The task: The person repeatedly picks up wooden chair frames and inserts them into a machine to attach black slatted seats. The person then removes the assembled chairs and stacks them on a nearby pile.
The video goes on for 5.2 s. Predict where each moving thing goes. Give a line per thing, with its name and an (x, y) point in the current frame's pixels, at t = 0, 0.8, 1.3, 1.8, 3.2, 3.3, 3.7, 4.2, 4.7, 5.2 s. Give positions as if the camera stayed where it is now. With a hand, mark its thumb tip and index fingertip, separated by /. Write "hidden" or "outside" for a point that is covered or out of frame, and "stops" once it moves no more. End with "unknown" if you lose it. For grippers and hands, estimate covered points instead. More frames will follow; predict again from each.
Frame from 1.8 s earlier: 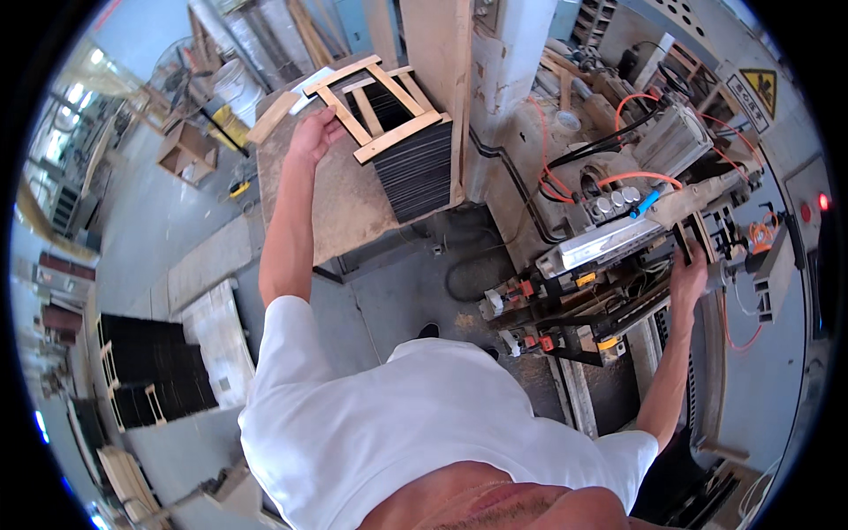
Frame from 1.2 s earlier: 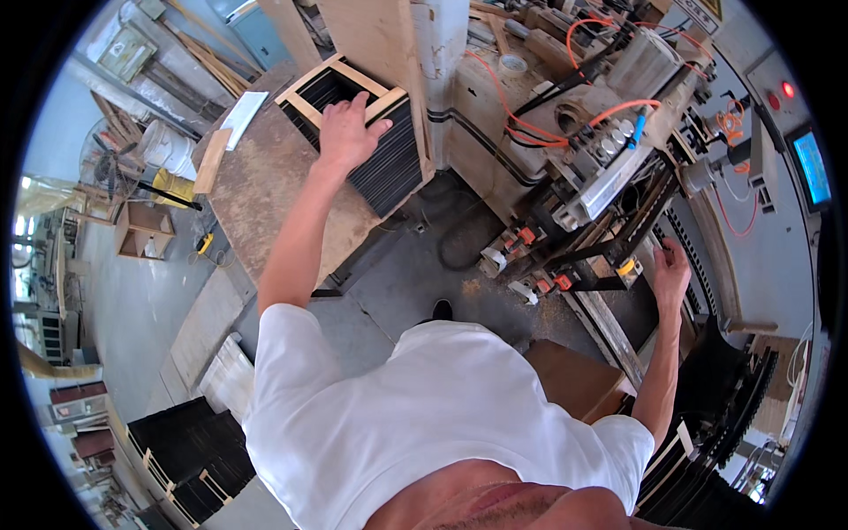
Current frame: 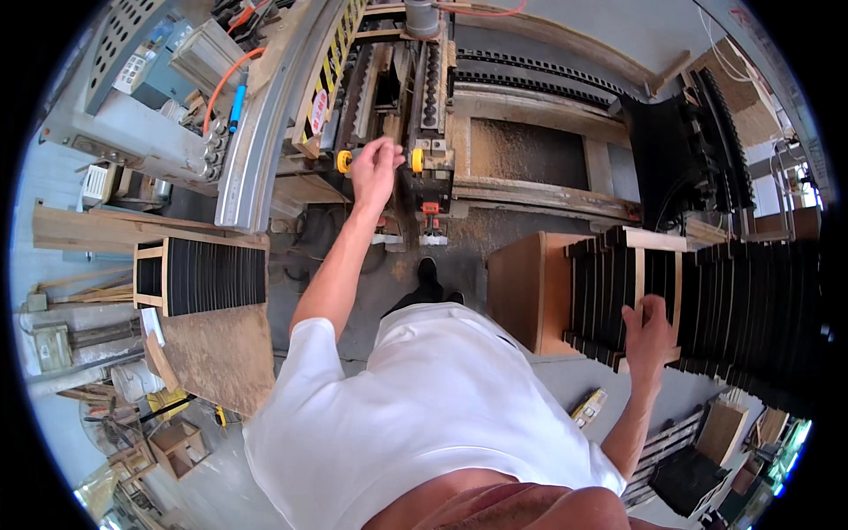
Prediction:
wooden frame with black edges: (391, 23) (389, 24) (387, 71) (384, 91) (347, 226) (348, 222) (348, 226) (288, 272) (159, 312) (159, 268)
wooden frame with black edges: (656, 297) (628, 148) (416, 58) (394, 66) (393, 21) (393, 20) (393, 19) (393, 23) (371, 24) (394, 24)
left hand: (389, 143)/(393, 140) (389, 36)/(395, 44) (402, 103)/(403, 98) (389, 116)/(391, 111) (344, 257)/(347, 250) (347, 253)/(350, 246) (348, 253)/(348, 246) (293, 299)/(292, 290) (158, 348)/(158, 338) (149, 297)/(153, 301)
right hand: (630, 311)/(645, 303) (629, 207)/(636, 190) (433, 90)/(430, 79) (405, 90)/(401, 78) (397, 34)/(393, 34) (397, 34)/(393, 33) (392, 35)/(391, 31) (395, 31)/(392, 27) (358, 37)/(359, 30) (399, 130)/(398, 117)

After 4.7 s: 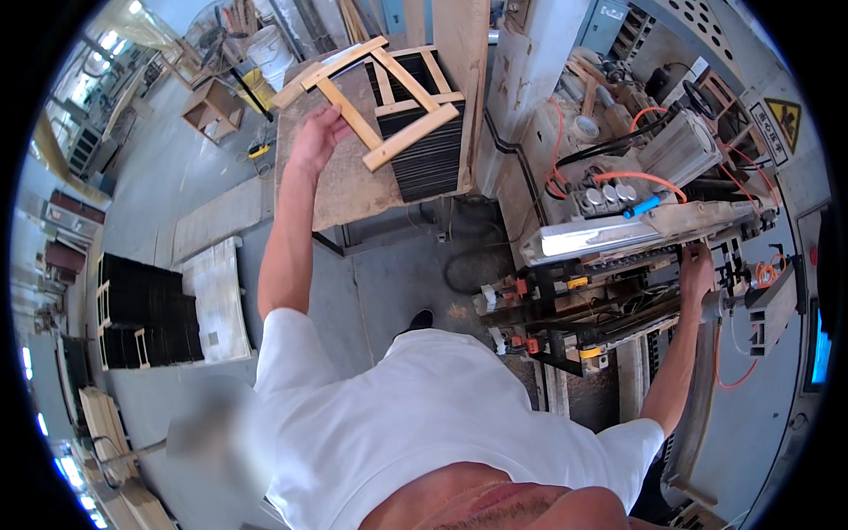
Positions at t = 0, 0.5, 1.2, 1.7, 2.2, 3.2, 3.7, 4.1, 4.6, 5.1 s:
wooden frame with black edges: (380, 102) (420, 80) stops
wooden frame with black edges: (697, 258) (699, 279) (699, 279) (699, 279) (699, 279) (669, 295) (649, 307) (611, 321) (543, 311) (516, 304)
wooden frame with black edges: hidden outside outside outside outside (697, 407) (668, 318) (674, 301) (689, 280) (703, 270)
left hand: (337, 106)/(348, 103) (385, 75)/(380, 79) (514, 325)/(518, 325) (568, 349)/(569, 348) (663, 287)/(657, 292) (654, 295)/(649, 296) (625, 312)/(631, 309) (587, 315)/(594, 311) (501, 310)/(512, 304) (484, 303)/(490, 300)
right hand: (687, 254)/(692, 253) (615, 327)/(625, 321) (562, 514)/(582, 517) outside outside (650, 436)/(659, 430) (634, 326)/(645, 322) (649, 308)/(657, 302) (672, 289)/(676, 279) (688, 274)/(686, 268)

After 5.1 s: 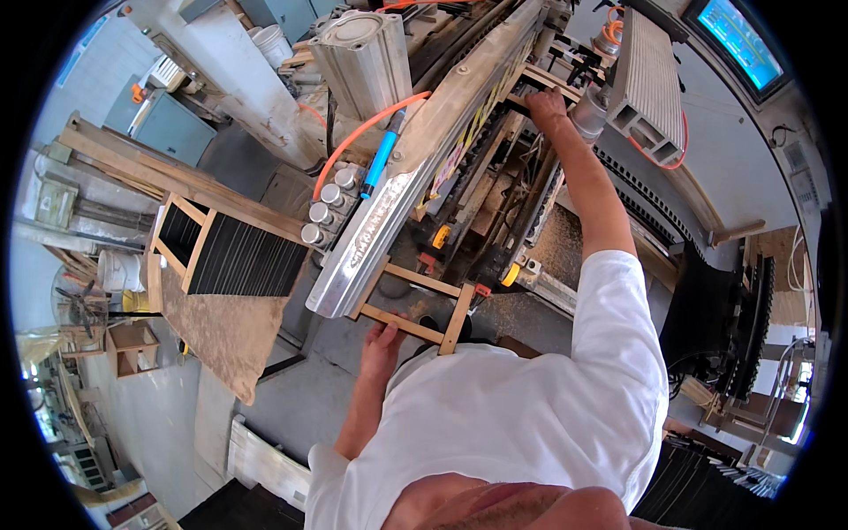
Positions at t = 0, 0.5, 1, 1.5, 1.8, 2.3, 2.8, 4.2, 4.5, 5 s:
wooden frame with black edges: (412, 303) (424, 298) (414, 301) (371, 316) (286, 322) (175, 247) (176, 237) stops
wooden frame with black edges: (546, 95) (542, 93) (535, 90) (533, 92) (542, 94) (545, 104) (545, 104) (545, 104) (545, 104) (537, 113)
wooden frame with black edges: (626, 461) (626, 461) (626, 461) (626, 461) (626, 461) (626, 461) (626, 461) (622, 464) (637, 461) (671, 333)
left hand: (393, 324)/(397, 314) (410, 312)/(415, 305) (408, 317)/(409, 310) (364, 332)/(359, 319) (277, 354)/(272, 339) (153, 272)/(156, 265) (188, 247)/(173, 239) (511, 208)/(512, 204) (531, 126)/(525, 135) (526, 121)/(523, 124)
right hand: (539, 109)/(534, 106) (535, 109)/(532, 107) (532, 113)/(526, 100) (533, 114)/(528, 101) (535, 106)/(535, 92) (508, 172)/(512, 166) (520, 261)/(524, 249) (599, 464)/(611, 462) (616, 472)/(627, 468) (650, 378)/(660, 365)

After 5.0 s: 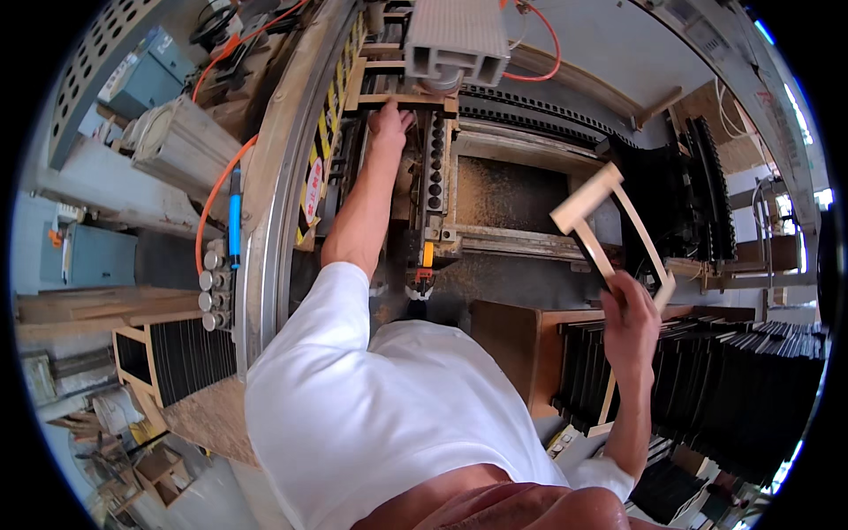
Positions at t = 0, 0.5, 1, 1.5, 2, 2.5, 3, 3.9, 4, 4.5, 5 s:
wooden frame with black edges: (398, 87) (402, 148) (395, 211) (373, 295) (349, 319) (365, 303) (356, 324) (156, 408) (150, 404) (139, 341) (132, 358)
wooden frame with black edges: (613, 244) (408, 142) (403, 121) (403, 91) (402, 63) (399, 64) (389, 63) (381, 74) (378, 79) (402, 76) (402, 76)
left hand: (392, 99)/(392, 103) (404, 184)/(403, 171) (384, 233)/(382, 219) (370, 334)/(368, 316) (344, 348)/(342, 336) (360, 332)/(361, 322) (356, 352)/(354, 341) (166, 442)/(159, 430) (158, 436)/(152, 425) (133, 371)/(134, 372) (157, 355)/(143, 350)
right hand: (610, 298)/(615, 281) (426, 175)/(420, 163) (407, 145)/(405, 134) (402, 110)/(395, 100) (397, 80)/(391, 76) (392, 82)/(385, 77) (383, 83)/(381, 79) (364, 80)/(368, 71) (363, 86)/(368, 77) (427, 203)/(429, 188) (484, 252)/(486, 242)

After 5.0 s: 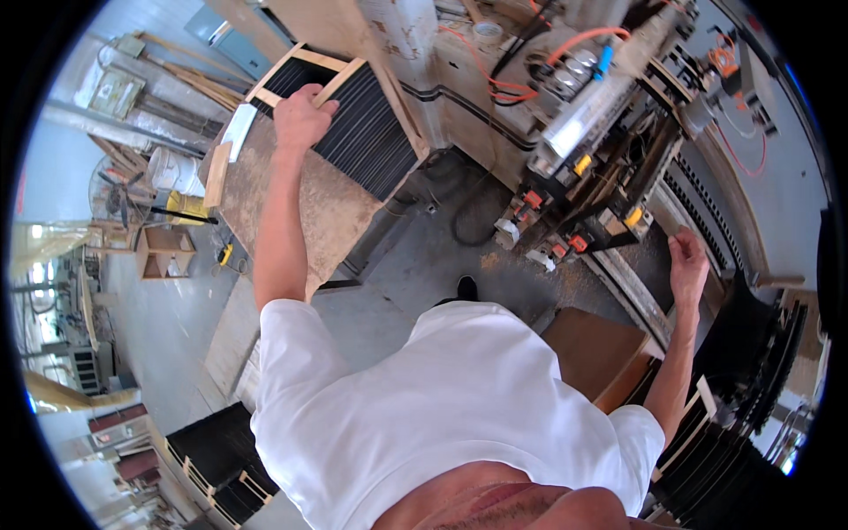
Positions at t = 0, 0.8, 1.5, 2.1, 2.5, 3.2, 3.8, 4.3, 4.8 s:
wooden frame with black edges: (665, 87) (665, 87) (665, 87) (663, 120) (658, 137) (610, 213) (541, 223) (554, 222) (549, 227)
wooden frame with black edges: (685, 427) (693, 435) (740, 376) (738, 186) (679, 135) (667, 104) (664, 82) stops
left hand: (335, 101)/(319, 89) (602, 233)/(602, 225) (650, 96)/(640, 103) (638, 132)/(636, 134) (634, 153)/(635, 146) (568, 235)/(570, 222) (512, 243)/(512, 233) (529, 236)/(528, 230) (529, 241)/(527, 235)
right hand: (675, 240)/(679, 236) (661, 422)/(672, 424) (700, 405)/(711, 401) (707, 230)/(711, 221) (651, 165)/(657, 155) (651, 123)/(650, 113) (657, 96)/(652, 91) stops

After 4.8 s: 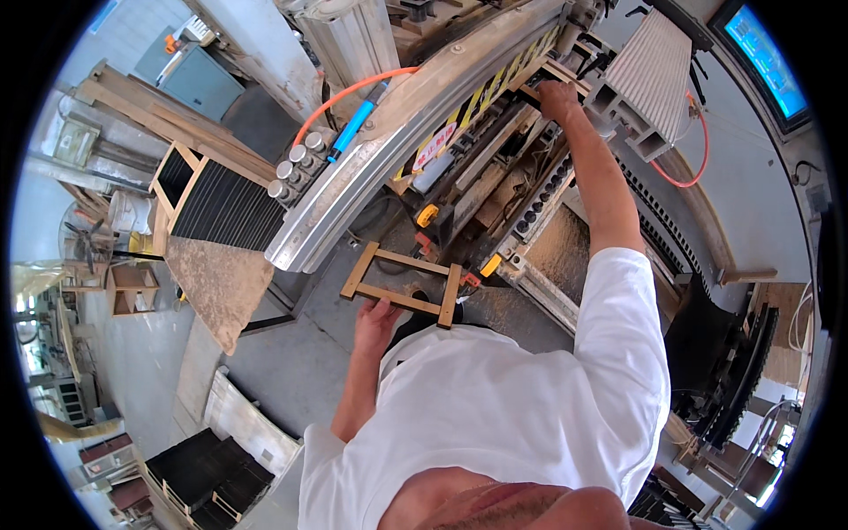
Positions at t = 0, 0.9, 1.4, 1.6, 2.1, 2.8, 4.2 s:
wooden frame with black edges: (401, 282) (215, 266) (190, 165) (182, 169) (171, 180) stops
wooden frame with black edges: (556, 87) (558, 88) (565, 96) (565, 96) (565, 96) (565, 96) (549, 125)
wooden frame with black edges: (560, 489) (560, 489) (560, 489) (560, 489) (560, 489) (564, 487) (616, 272)
left hand: (385, 297)/(389, 288) (194, 298)/(197, 282) (162, 186)/(169, 187) (158, 191)/(159, 197) (275, 261)/(277, 251) (455, 289)/(460, 286) (537, 131)/(535, 136)
right hand: (554, 107)/(549, 96) (557, 107)/(559, 91) (492, 186)/(500, 175) (494, 214)/(503, 203) (516, 320)/(527, 308) (545, 473)/(555, 475) (595, 315)/(600, 301)

